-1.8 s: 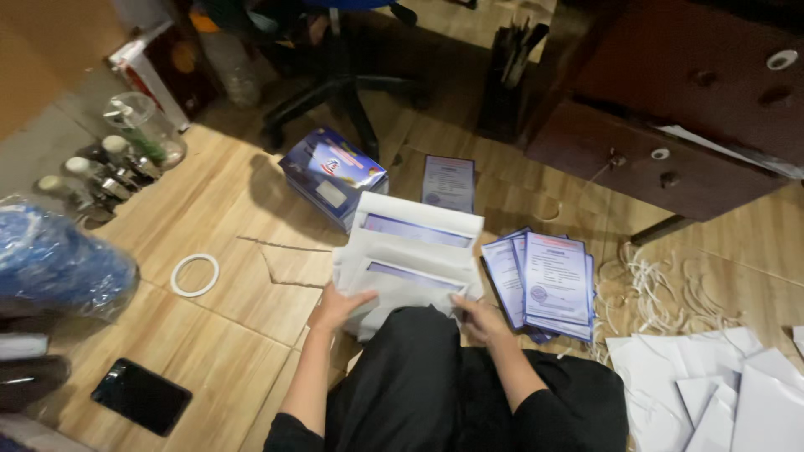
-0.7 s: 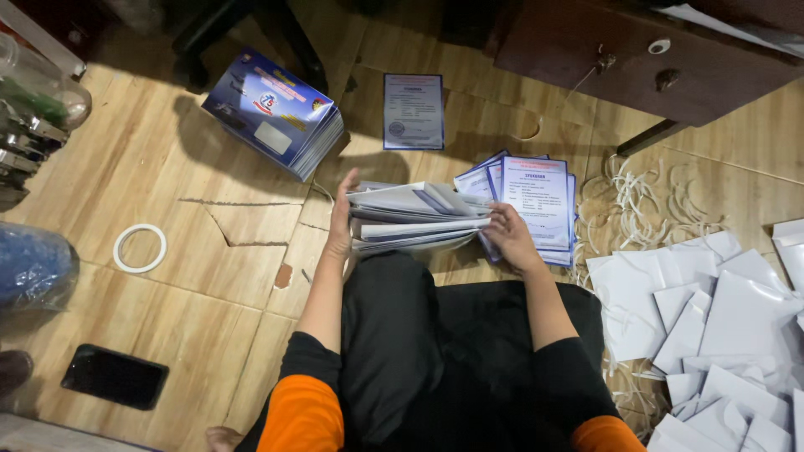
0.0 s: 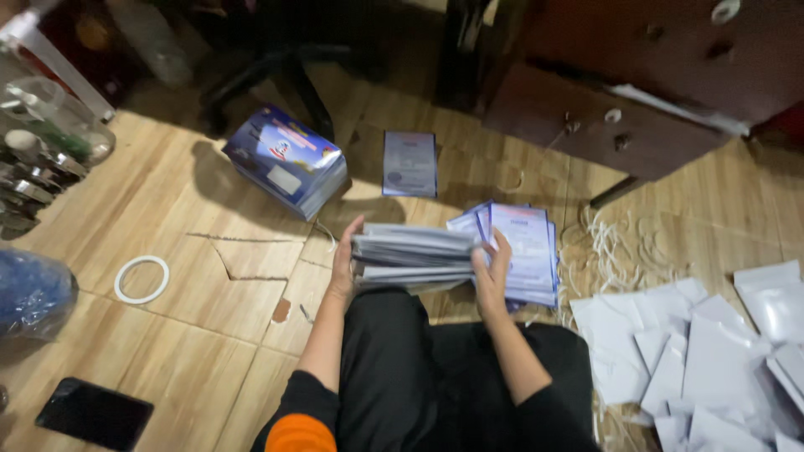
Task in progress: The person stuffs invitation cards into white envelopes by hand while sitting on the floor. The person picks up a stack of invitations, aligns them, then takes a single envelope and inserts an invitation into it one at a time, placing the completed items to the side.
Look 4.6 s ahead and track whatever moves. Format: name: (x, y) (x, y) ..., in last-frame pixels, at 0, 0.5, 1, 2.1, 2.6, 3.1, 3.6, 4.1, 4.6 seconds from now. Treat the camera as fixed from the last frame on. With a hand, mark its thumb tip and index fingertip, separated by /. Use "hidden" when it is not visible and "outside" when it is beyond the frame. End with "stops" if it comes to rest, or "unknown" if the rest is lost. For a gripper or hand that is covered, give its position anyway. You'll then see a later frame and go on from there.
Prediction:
stack of blue printed envelopes with white flaps: (415, 255) (414, 258) (414, 259) (615, 438) outside (622, 431) (550, 444) (556, 443) (571, 440)
left hand: (349, 241)/(364, 220) (343, 237)/(368, 221) (348, 239)/(367, 220) outside/(564, 420) outside/(559, 394) (554, 414)/(540, 321) outside/(498, 372) (521, 428)/(506, 393) (549, 451)/(536, 418)
right hand: (478, 257)/(496, 234) (450, 298)/(465, 249) (426, 302)/(474, 250) outside/(714, 431) outside unknown

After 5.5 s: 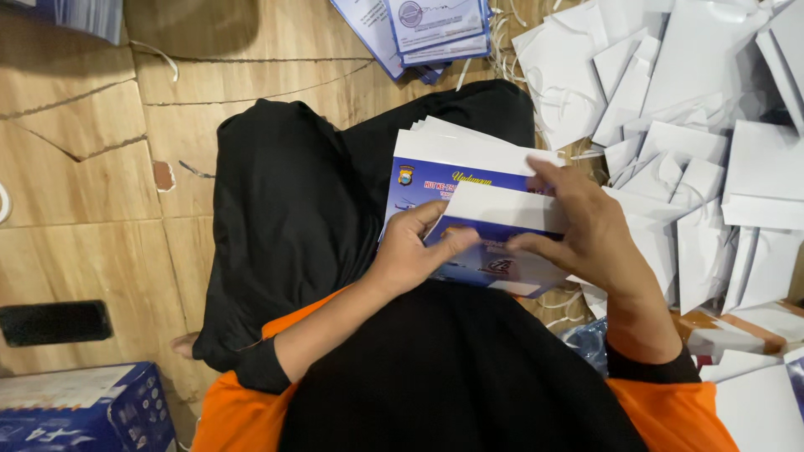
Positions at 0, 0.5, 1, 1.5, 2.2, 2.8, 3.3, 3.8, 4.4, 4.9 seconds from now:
left hand: (479, 240)/(474, 229) (491, 250)/(476, 257) (477, 241)/(470, 227) (461, 223)/(461, 216) (485, 231)/(482, 223) (473, 217)/(476, 217) (422, 204)/(398, 155) (418, 223)/(427, 203) (413, 193)/(399, 161) (410, 190)/(403, 161)
right hand: (508, 253)/(530, 175) (510, 229)/(501, 223) (494, 254)/(502, 247) (564, 264)/(560, 230) (507, 240)/(504, 238) (523, 246)/(513, 230) (467, 240)/(488, 214) (479, 261)/(495, 226) (471, 243)/(486, 213) (468, 249)/(484, 208)

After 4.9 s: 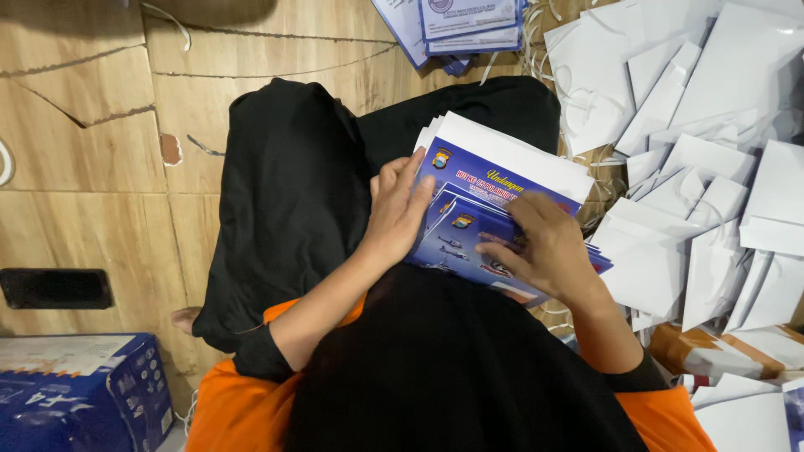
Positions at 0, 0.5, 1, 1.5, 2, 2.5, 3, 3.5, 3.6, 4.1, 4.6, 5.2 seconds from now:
stack of blue printed envelopes with white flaps: (500, 207) (499, 205) (498, 202) (504, 193) (504, 198) (505, 197) (510, 199) (510, 199) (507, 206) (526, 221) (424, 27) outside
left hand: (429, 189)/(423, 157) (422, 183)/(421, 158) (416, 179)/(412, 151) (428, 210)/(425, 167) (416, 192)/(423, 168) (416, 196)/(423, 173) (420, 192)/(428, 170) (426, 181)/(445, 176) (429, 192)/(444, 198) (586, 282)/(617, 201) (439, 88)/outside (263, 40)/outside
right hand: (482, 255)/(503, 215) (479, 256)/(502, 207) (480, 253)/(500, 211) (473, 254)/(503, 216) (483, 264)/(511, 222) (480, 248)/(506, 205) (478, 252)/(504, 199) (479, 250)/(510, 204) (479, 242)/(516, 197) (569, 231)/(577, 207) (509, 97)/(553, 77) (299, 46)/(302, 22)

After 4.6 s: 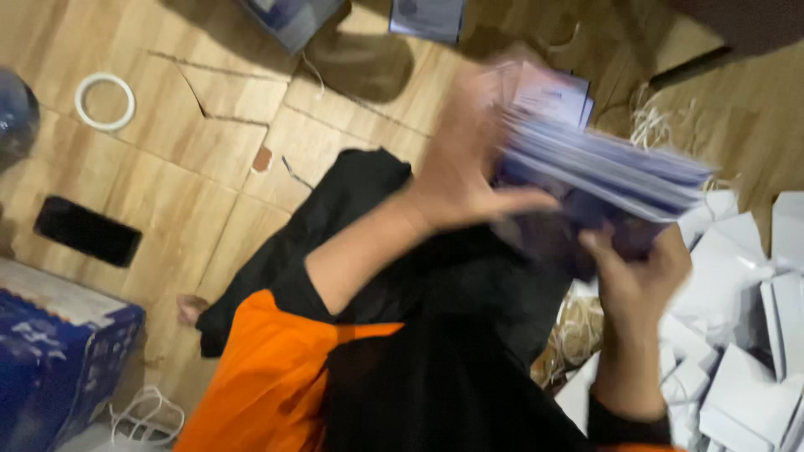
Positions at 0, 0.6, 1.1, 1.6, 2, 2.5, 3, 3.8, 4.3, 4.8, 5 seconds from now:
stack of blue printed envelopes with white flaps: (597, 188) (403, 111) (401, 116) (402, 126) (403, 109) outside outside outside stops
bunch of white envelopes: hidden hidden hidden hidden hidden hidden hidden (649, 352) (664, 430) (653, 431) (638, 401)
left hand: (555, 216)/(531, 111) (404, 128)/(358, 67) (386, 107)/(386, 105) (373, 127)/(366, 109) (373, 99)/(359, 76) outside outside (394, 69)/(360, 16) (497, 305)/(523, 270) (670, 343)/(642, 306) (627, 353)/(634, 300)
right hand: (578, 238)/(613, 237) (413, 138)/(421, 123) (398, 132)/(407, 113) (437, 137)/(448, 131) (448, 125)/(463, 106) outside outside/(350, 8) (621, 214)/(628, 212) (645, 356)/(696, 398) (596, 369)/(625, 350) (569, 402)/(578, 371)

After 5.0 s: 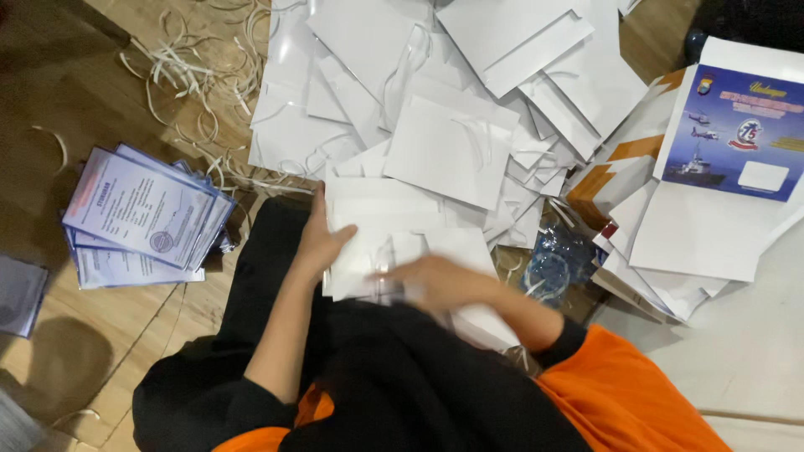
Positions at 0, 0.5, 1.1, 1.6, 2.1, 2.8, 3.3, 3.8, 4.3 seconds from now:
bunch of white envelopes: (402, 245) (379, 227) (346, 267) (277, 219) (358, 206) (289, 272) (240, 305) (250, 315) (161, 269)
white envelope: hidden hidden hidden hidden hidden hidden (228, 193) (228, 193) (278, 142)
left hand: (361, 227)/(321, 185) (342, 230)/(306, 191) (358, 258)/(350, 188) (254, 230)/(236, 213) (327, 193)/(286, 170) (259, 317)/(138, 245) (236, 308)/(161, 271) (269, 326)/(145, 301) (157, 291)/(127, 280)
right hand: (411, 285)/(390, 257) (525, 101)/(523, 46) (420, 248)/(405, 216) (505, 118)/(514, 109) (388, 244)/(399, 251) (374, 257)/(377, 208) (344, 249)/(331, 210) (374, 229)/(346, 199) (329, 144)/(352, 90)

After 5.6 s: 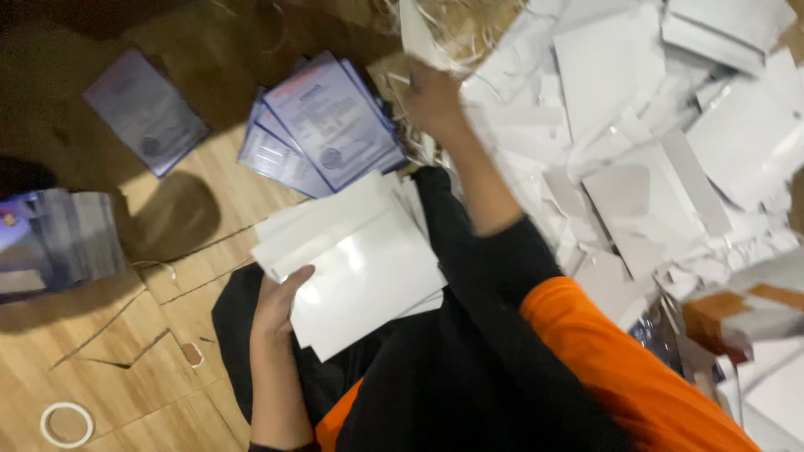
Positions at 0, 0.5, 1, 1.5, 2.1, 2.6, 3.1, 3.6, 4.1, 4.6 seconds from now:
bunch of white envelopes: (352, 264) (405, 252) (423, 250) (423, 244) (415, 247) (421, 255) (416, 266) (424, 268) (411, 275) (422, 267)
white envelope: (423, 35) (442, 287) (468, 296) (464, 265) (447, 265) hidden hidden hidden hidden hidden
white envelope: (653, 203) (653, 203) (653, 203) (653, 203) (653, 203) (634, 206) (620, 209) (571, 196) (573, 244) (468, 275)
left hand: (313, 276)/(301, 253) (379, 261)/(356, 238) (395, 259)/(368, 233) (386, 259)/(372, 234) (372, 267)/(367, 244) (375, 259)/(368, 234) (381, 286)/(363, 251) (384, 285)/(367, 246) (372, 268)/(364, 246) (396, 287)/(373, 244)
right hand: (398, 93)/(397, 65) (503, 305)/(510, 279) (680, 306)/(714, 297) (479, 276)/(491, 271) (595, 186)/(644, 167) (600, 206)/(583, 197) (548, 172)/(587, 156) (611, 229)/(640, 222) (641, 233)/(665, 220) (491, 302)/(528, 213)

